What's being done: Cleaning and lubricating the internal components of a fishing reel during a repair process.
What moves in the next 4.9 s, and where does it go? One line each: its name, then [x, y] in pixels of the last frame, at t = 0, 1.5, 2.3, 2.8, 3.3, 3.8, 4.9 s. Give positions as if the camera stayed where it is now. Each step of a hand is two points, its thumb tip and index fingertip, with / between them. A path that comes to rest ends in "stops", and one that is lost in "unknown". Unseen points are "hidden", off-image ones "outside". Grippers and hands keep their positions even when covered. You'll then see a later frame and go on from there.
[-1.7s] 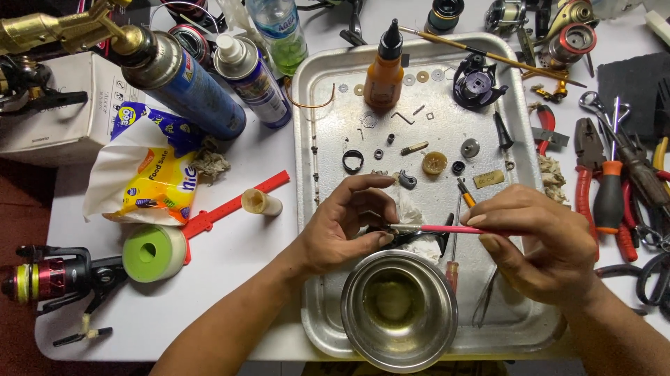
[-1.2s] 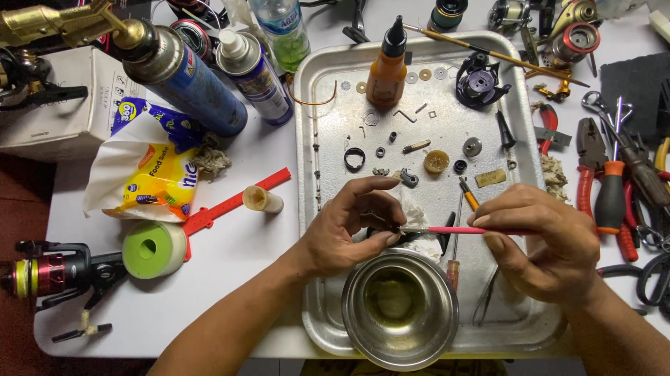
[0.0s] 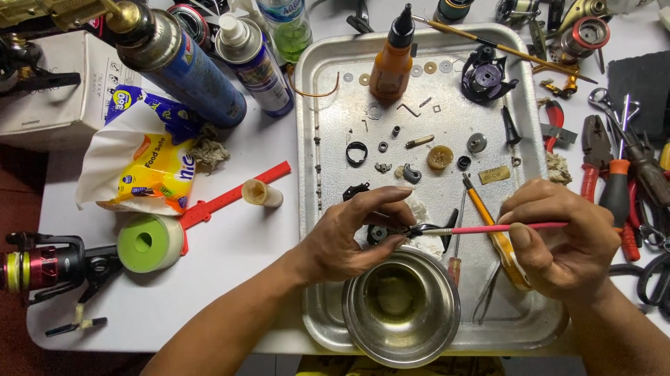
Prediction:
pink-handled small brush: [484, 229] [498, 164] [519, 187] [485, 208] [485, 207] [484, 208] [467, 211]
small metal ball bearing: [407, 232] [387, 198] [395, 207] [398, 211] [397, 210] [396, 211] [392, 202]
left hand: [401, 243]/[404, 190] [386, 210]/[370, 145] [389, 219]/[374, 149] [393, 224]/[382, 157] [392, 222]/[381, 155] [391, 222]/[380, 157] [385, 210]/[370, 143]
right hand: [512, 229]/[510, 219] [502, 166]/[510, 165] [551, 184]/[551, 179] [510, 208]/[510, 200] [511, 206]/[512, 200] [507, 208]/[507, 200] [495, 218]/[498, 209]

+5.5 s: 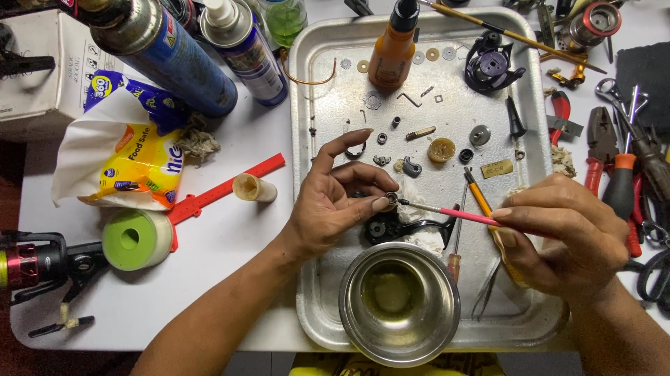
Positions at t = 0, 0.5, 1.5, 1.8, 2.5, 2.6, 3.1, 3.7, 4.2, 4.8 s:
pink-handled small brush: [473, 217] [471, 213] [468, 214] [470, 208] [465, 223] [467, 223] [466, 222] [484, 198] [480, 197] [478, 198]
right hand: [501, 226]/[503, 215] [499, 222]/[501, 214] [495, 222]/[497, 212] [501, 217]/[501, 207] [489, 228]/[491, 221] [495, 230]/[499, 222] [491, 229]/[495, 219] [516, 207]/[514, 196] [513, 201]/[510, 193] [510, 200]/[505, 193]

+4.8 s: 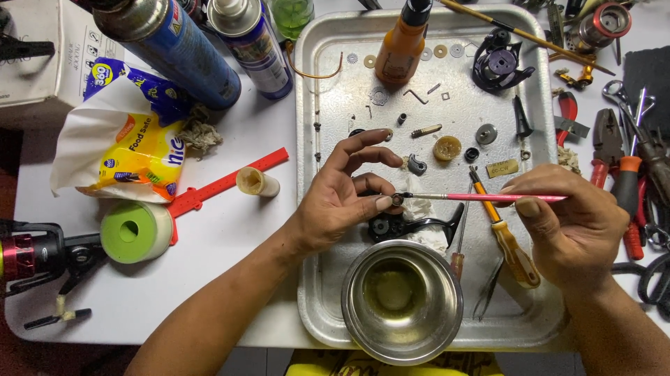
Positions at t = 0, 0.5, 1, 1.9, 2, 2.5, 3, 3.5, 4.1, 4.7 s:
pink-handled small brush: [486, 197] [480, 212] [479, 209] [477, 208] [477, 209] [474, 217] [483, 210] [486, 197] [481, 191] [480, 191]
right hand: [520, 200]/[514, 192] [504, 219]/[498, 212] [507, 219]/[503, 207] [503, 213]/[500, 204] [502, 214]/[499, 205] [499, 220]/[492, 213] [513, 213]/[507, 206] [520, 200]/[519, 199] [518, 193]/[509, 192] [515, 194]/[506, 189]

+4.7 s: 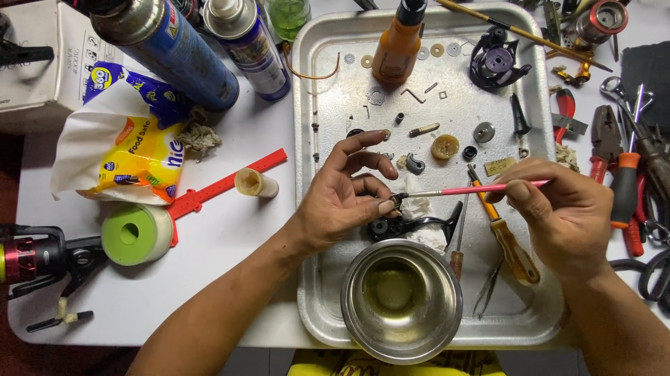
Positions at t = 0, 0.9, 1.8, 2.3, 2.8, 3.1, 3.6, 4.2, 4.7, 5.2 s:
pink-handled small brush: [476, 189] [478, 195] [474, 209] [472, 211] [521, 184] [582, 116] [513, 146] [511, 150] [525, 158] [525, 158]
small metal ball bearing: [396, 200] [394, 199] [395, 201] [396, 201] [395, 201] [396, 202] [396, 204] [398, 204] [399, 208] [405, 210]
right hand: [512, 191]/[503, 186] [508, 193]/[507, 189] [502, 212]/[498, 205] [503, 213]/[498, 206] [563, 189]/[559, 186] [634, 133]/[627, 112] [544, 153]/[536, 144] [533, 150]/[543, 133] [400, 228]/[396, 196] [408, 225]/[403, 207]

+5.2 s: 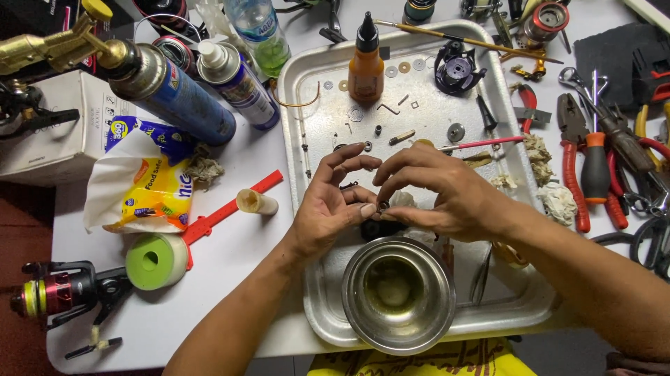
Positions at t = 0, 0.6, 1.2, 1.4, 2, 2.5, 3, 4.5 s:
small metal ball bearing: [383, 205] [475, 183] [489, 181] [492, 178] [491, 176] [493, 174] [494, 175] [460, 187]
left hand: [372, 209]/[362, 147] [398, 208]/[423, 194] [422, 203]/[417, 197] [433, 205]/[425, 200] [433, 193]/[429, 194] [434, 206]/[432, 202] [402, 195]/[434, 160] [358, 206]/[344, 154]
right hand: [387, 217]/[381, 202] [477, 196]/[474, 173] [490, 194]/[489, 173] [493, 193]/[492, 169] [493, 190]/[492, 169] [496, 189]/[494, 166] [496, 193]/[494, 170] [460, 202]/[460, 180]

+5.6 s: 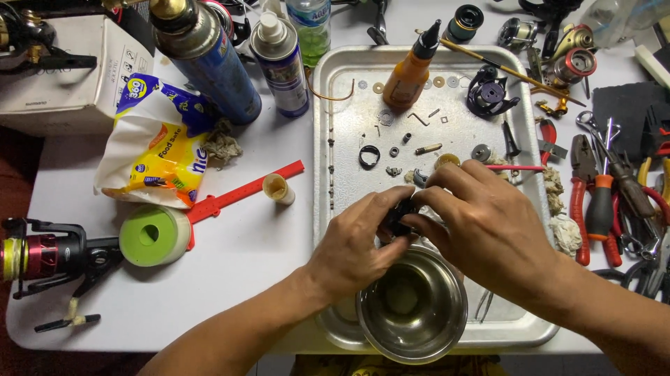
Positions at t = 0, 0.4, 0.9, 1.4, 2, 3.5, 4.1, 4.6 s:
black reel side cover: [399, 217] [399, 223] [414, 227] [421, 232] [402, 207] [370, 201] hidden hidden
crumpled white tissue: [445, 216] [445, 216] [445, 216] [445, 216] [445, 216] [464, 204] [457, 217] [447, 232]
left hand: [411, 239]/[411, 185] [420, 250]/[417, 190] [429, 258]/[430, 197] [432, 257]/[440, 203] [416, 236]/[409, 178] [372, 226]/[368, 180] [448, 241]/[455, 197] [432, 226]/[433, 228]
right hand: [408, 217]/[426, 201] [408, 224]/[428, 201] [429, 226]/[432, 194] [430, 230]/[432, 202] [453, 204]/[456, 177] [501, 194]/[496, 179] [480, 220]/[477, 205] [458, 256]/[454, 209]

